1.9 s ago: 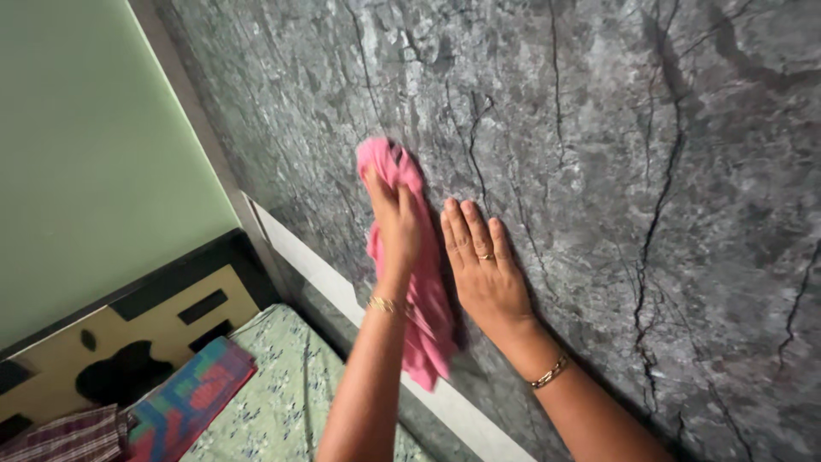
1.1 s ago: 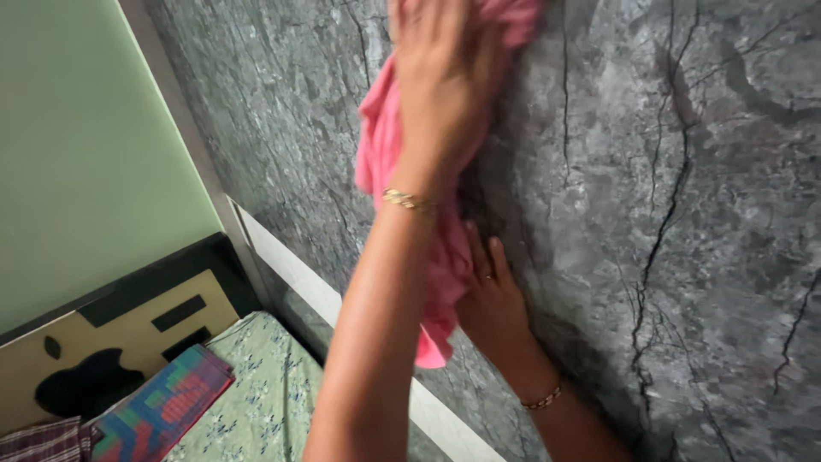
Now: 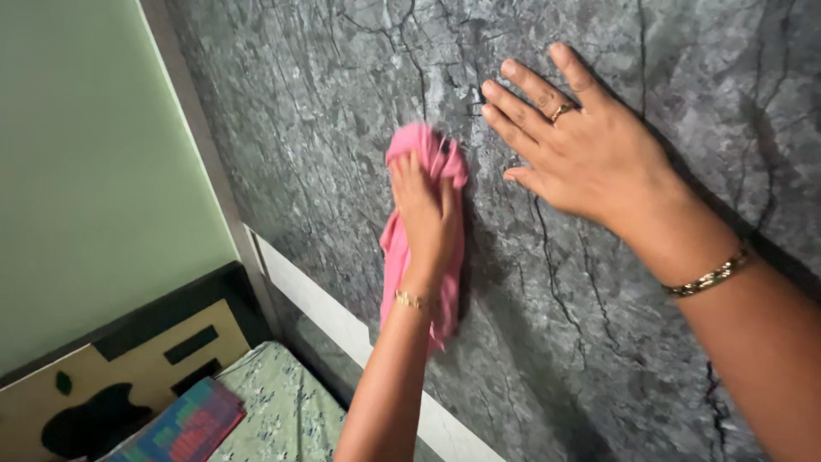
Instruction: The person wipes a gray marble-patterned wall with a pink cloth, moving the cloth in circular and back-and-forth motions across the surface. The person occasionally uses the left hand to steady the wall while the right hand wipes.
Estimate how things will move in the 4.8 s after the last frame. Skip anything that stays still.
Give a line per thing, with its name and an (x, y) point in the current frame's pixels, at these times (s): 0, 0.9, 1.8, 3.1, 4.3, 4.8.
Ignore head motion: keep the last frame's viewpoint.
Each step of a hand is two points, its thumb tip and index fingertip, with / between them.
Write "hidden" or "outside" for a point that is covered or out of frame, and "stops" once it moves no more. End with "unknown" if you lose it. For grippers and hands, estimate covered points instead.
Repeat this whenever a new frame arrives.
pink cloth: (426, 225) (396, 298) (448, 243) (506, 291) (677, 158) (641, 214)
left hand: (446, 180)/(411, 152) (390, 258)/(367, 252) (474, 206)/(438, 181) (548, 252)/(511, 221) outside (763, 206)/(744, 135)
right hand: (509, 172)/(488, 102) (505, 172)/(486, 107) (515, 202)/(502, 142) (678, 296)/(674, 224) (764, 351)/(779, 274) outside

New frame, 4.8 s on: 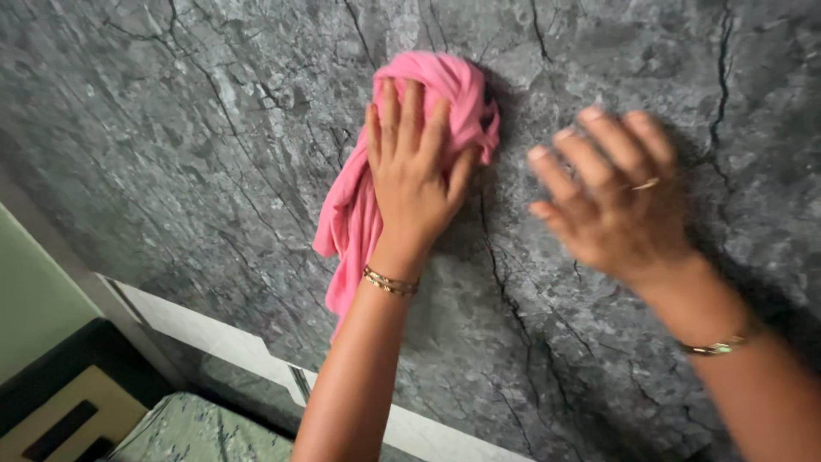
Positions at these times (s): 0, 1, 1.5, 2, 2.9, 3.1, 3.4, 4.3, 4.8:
pink cloth: (398, 167) (425, 283) (446, 194) (529, 139) outside outside outside (687, 346) (659, 379)
left hand: (472, 144)/(441, 94) (482, 278)/(460, 245) (506, 144)/(452, 93) (636, 48)/outside outside outside outside (779, 377)/outside (734, 400)/(771, 379)
right hand: (528, 207)/(532, 151) (566, 203)/(584, 131) (594, 258)/(589, 214) (763, 303)/(744, 221) outside outside outside outside outside

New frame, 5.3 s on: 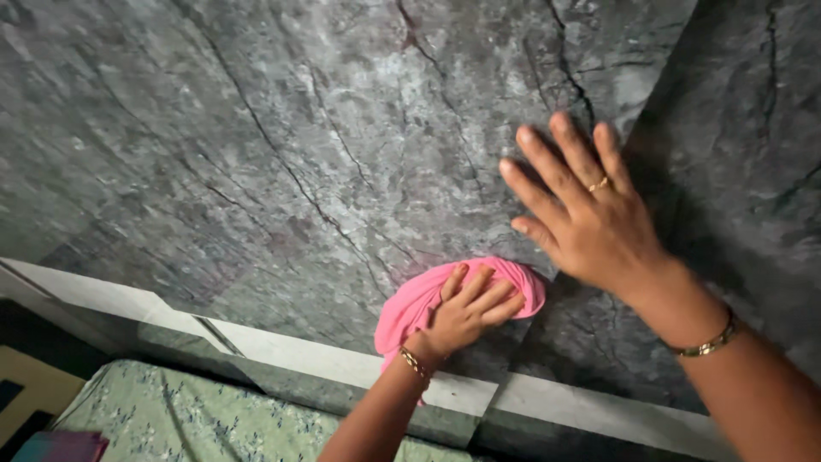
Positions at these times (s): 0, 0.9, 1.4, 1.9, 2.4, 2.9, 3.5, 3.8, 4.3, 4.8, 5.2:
pink cloth: (449, 303) (619, 256) (691, 122) (595, 240) (559, 297) (555, 310) (517, 360) (488, 325) (432, 277) (400, 293) (375, 306)
left hand: (506, 306)/(524, 293) (564, 198)/(556, 142) (561, 95)/outside (585, 109)/outside (571, 184)/(593, 107) (466, 317)/(494, 275) (451, 313)/(473, 275) (416, 317)/(423, 273) (336, 339)/(305, 295) (343, 326)/(297, 286) (339, 323)/(299, 288)
right hand: (513, 222)/(504, 167) (676, 216)/(738, 168) outside (582, 197)/(644, 155) (540, 272)/(568, 249) (543, 281)/(567, 261) (507, 342)/(531, 329) (466, 291)/(463, 270) (417, 275)/(406, 255) (372, 278)/(355, 259) (349, 290)/(330, 276)

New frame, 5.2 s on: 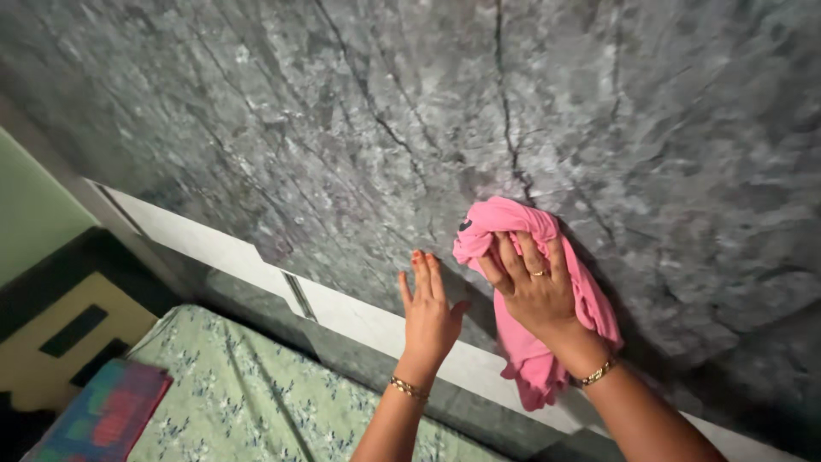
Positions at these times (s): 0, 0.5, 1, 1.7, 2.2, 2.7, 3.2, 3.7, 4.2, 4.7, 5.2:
pink cloth: (532, 293) (501, 278) outside outside hidden outside outside outside outside outside outside
left hand: (464, 305)/(428, 258) (399, 293)/(372, 254) (487, 93)/outside (670, 3)/outside (714, 0)/outside (655, 23)/outside (421, 30)/outside (352, 22)/outside outside outside outside
right hand: (495, 268)/(484, 249) (471, 251)/(456, 227) outside outside unknown

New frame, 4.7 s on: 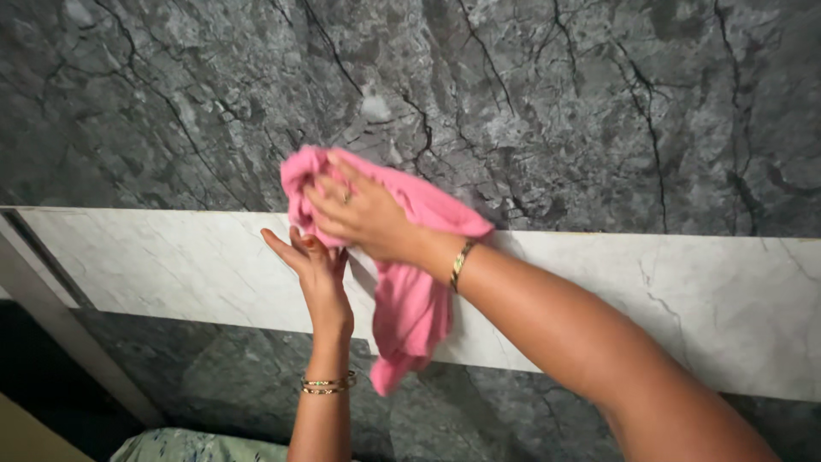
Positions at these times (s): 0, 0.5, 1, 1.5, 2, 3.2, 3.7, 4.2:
pink cloth: (391, 244) (616, 178) (450, 293) (458, 315) (423, 358) (457, 342) (460, 392) (488, 361)
left hand: (304, 242)/(267, 232) (371, 236)/(344, 206) (314, 242)/(312, 208) (304, 236)/(315, 207) (336, 232)/(337, 211) (373, 255)/(338, 231) (402, 275)/(339, 236) (424, 278)/(387, 232)
right hand: (339, 230)/(312, 208) (562, 129)/(590, 62) (396, 267)/(386, 258) (402, 290)/(380, 276) (382, 347)/(368, 335) (413, 328)/(406, 316) (421, 380)/(414, 372) (442, 338)/(427, 313)

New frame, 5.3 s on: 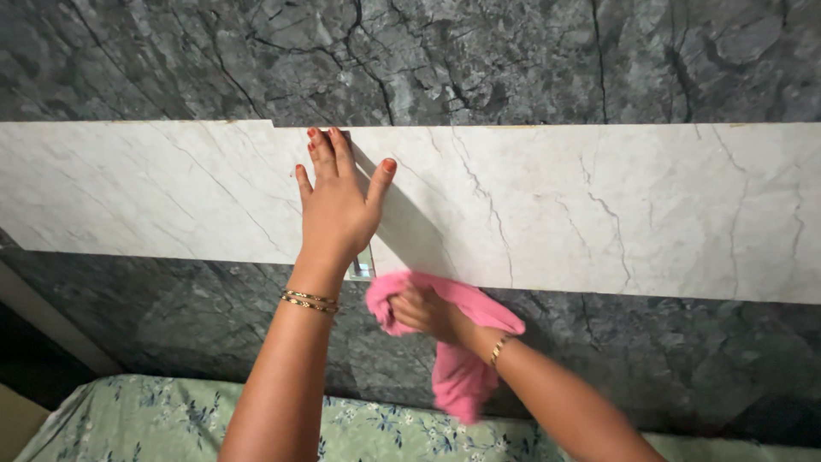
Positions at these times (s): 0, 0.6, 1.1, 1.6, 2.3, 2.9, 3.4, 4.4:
pink cloth: (449, 331) (541, 257) (691, 241) (714, 203) outside (719, 257) (743, 295) (641, 292)
left hand: (392, 165)/(329, 132) (520, 190)/(474, 124) (626, 176)/(574, 106) (666, 166)/(593, 99) (747, 191)/(730, 112) (773, 202)/(730, 116) (774, 209)/(723, 117) (517, 294)/(500, 237)
right hand: (412, 315)/(396, 308) (499, 218)/(513, 183) (690, 177)/(757, 135) (703, 158)/(778, 105) outside (659, 229)/(714, 198) (746, 252)/(818, 230) (590, 277)/(618, 252)

